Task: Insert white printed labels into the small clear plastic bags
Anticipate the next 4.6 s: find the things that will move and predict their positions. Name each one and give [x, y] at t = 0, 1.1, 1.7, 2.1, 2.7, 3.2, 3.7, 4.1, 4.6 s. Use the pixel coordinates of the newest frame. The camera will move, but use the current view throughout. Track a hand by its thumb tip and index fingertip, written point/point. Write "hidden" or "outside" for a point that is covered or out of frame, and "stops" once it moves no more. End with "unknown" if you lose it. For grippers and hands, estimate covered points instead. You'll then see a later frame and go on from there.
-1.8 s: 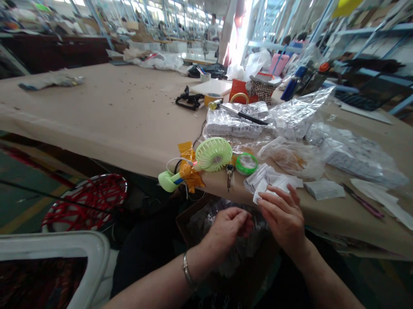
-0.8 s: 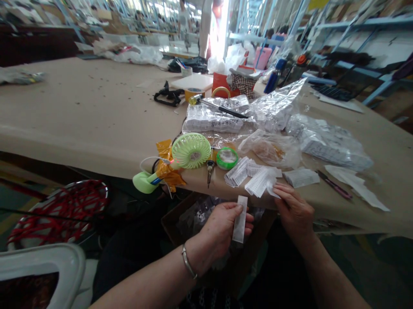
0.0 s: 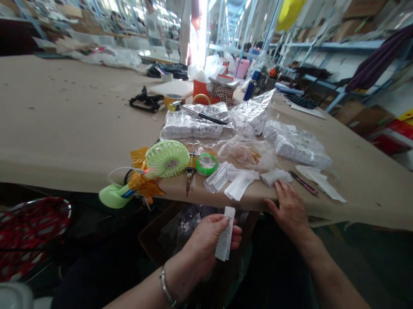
bunch of white printed labels: [225, 234] [214, 236] [215, 262] [213, 277] [206, 270] [201, 269] [197, 269] [192, 253] [185, 213]
left hand: [231, 218]/[233, 223] [219, 218]/[219, 225] [221, 239]/[229, 246] [222, 253]/[230, 265] [218, 249]/[220, 263] [214, 251]/[218, 261] [209, 245]/[213, 256] [199, 236]/[201, 257] [182, 210]/[189, 212]
right hand: [266, 200]/[275, 182] [222, 251]/[209, 250] [223, 256]/[212, 232] [218, 262]/[214, 251] [215, 248]/[212, 227] [210, 250]/[207, 233] [208, 244]/[207, 226] [197, 233]/[200, 238] [187, 208]/[191, 211]

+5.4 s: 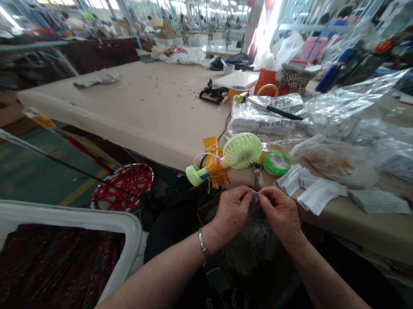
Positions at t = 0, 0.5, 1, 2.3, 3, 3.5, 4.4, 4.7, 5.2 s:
bunch of white printed labels: hidden hidden [290, 187] [294, 235] [296, 241] [294, 244] [281, 240] [286, 258] [281, 265]
left hand: [252, 193]/[257, 200] [251, 199]/[256, 206] [249, 213]/[254, 215] [300, 222]/[309, 229] [304, 227]/[311, 235] [302, 229]/[308, 238] [289, 226]/[295, 232] [304, 245]/[303, 261] [300, 253]/[298, 268]
right hand: [260, 195]/[258, 198] [265, 208]/[264, 207] [290, 201]/[287, 191] [339, 222]/[334, 215] [361, 227]/[380, 206] [375, 245]/[367, 236] [297, 258]/[294, 244] [296, 250]/[285, 223] [293, 251]/[286, 225]

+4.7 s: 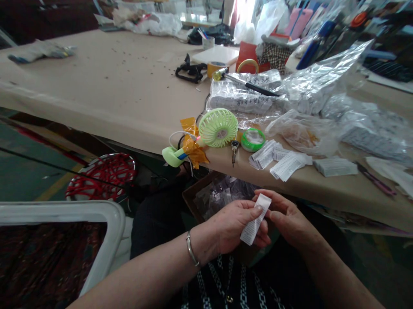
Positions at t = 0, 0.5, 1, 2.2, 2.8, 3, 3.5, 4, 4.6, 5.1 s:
bunch of white printed labels: [256, 220] [250, 225] [246, 223] [231, 180] [231, 179] [230, 178] [226, 183] [222, 191] hidden hidden
bunch of white printed labels: hidden hidden hidden hidden hidden hidden hidden hidden [265, 161] [254, 194]
left hand: [269, 206]/[269, 219] [265, 213]/[264, 225] [261, 210]/[262, 221] [229, 172]/[233, 179] [230, 169]/[233, 176] [230, 167]/[233, 175] [223, 179]/[230, 181] [220, 189]/[225, 192] [245, 195]/[248, 201] [261, 183]/[265, 185]
right hand: [264, 212]/[257, 193] [262, 213]/[257, 193] [256, 211]/[252, 195] [233, 173]/[234, 178] [234, 171]/[234, 174] [234, 169]/[234, 172] [250, 175]/[250, 178] [270, 144]/[270, 142] [266, 172]/[263, 170] [274, 199]/[272, 188]

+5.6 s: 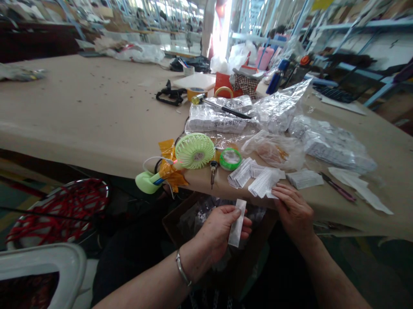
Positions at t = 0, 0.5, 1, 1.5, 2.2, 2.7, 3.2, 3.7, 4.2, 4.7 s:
bunch of white printed labels: [237, 223] [241, 227] [236, 229] [238, 233] [230, 230] [232, 236] [233, 249] [228, 241] [227, 242] [224, 250]
left hand: [242, 210]/[246, 214] [248, 213]/[250, 214] [243, 215]/[245, 217] [245, 217]/[248, 220] [235, 214]/[234, 218] [236, 219]/[243, 224] [246, 235]/[248, 246] [240, 228]/[241, 238] [238, 228]/[240, 235] [238, 236]/[237, 252]
right hand: [276, 197]/[271, 192] [248, 235]/[239, 232] [294, 199]/[305, 180] [297, 215]/[294, 210] [237, 242]/[227, 243] [246, 222]/[244, 210] [241, 239]/[233, 228] [237, 229]/[233, 211] [236, 227]/[234, 206] [232, 242]/[223, 231]

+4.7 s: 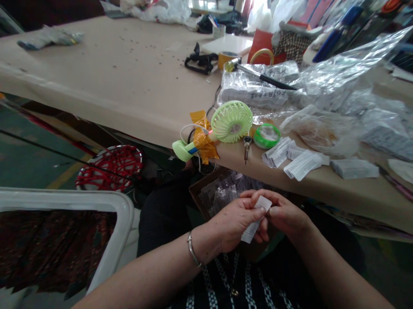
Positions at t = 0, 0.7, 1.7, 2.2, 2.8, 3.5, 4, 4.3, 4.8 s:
bunch of white printed labels: [256, 220] [247, 213] [247, 208] [250, 238] [251, 249] [250, 263] [248, 260] [246, 274] [245, 272]
left hand: [274, 210]/[269, 224] [263, 202]/[263, 208] [261, 204]/[258, 217] [268, 230]/[263, 243] [271, 246]/[268, 259] [274, 261]/[274, 269] [268, 257]/[270, 259] [267, 260]/[270, 270] [263, 265]/[269, 272]
right hand: [265, 215]/[254, 204] [257, 206]/[254, 188] [252, 197]/[253, 201] [261, 234]/[241, 213] [260, 240]/[254, 214] [262, 252]/[258, 228] [259, 250]/[253, 226] [259, 256]/[253, 226] [255, 261]/[248, 232]

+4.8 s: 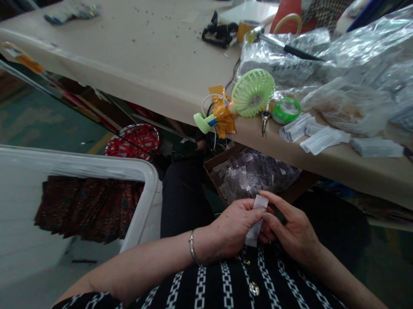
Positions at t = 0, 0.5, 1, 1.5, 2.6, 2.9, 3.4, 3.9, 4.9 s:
bunch of white printed labels: [256, 221] [256, 219] [257, 209] [255, 178] [258, 147] [259, 147] [258, 146] [250, 152] hidden
left hand: [273, 215]/[277, 221] [276, 212]/[276, 220] [271, 201]/[271, 218] [260, 181]/[264, 186] [257, 140]/[258, 147] [257, 138]/[258, 146] [256, 135]/[257, 144] [251, 152]/[255, 148] [289, 153]/[291, 157]
right hand: [265, 214]/[260, 193] [265, 209]/[258, 193] [266, 196]/[262, 197] [259, 171]/[258, 177] [263, 140]/[261, 145] [264, 139]/[261, 143] [264, 136]/[262, 141] [292, 149]/[291, 140] [304, 165]/[306, 150]

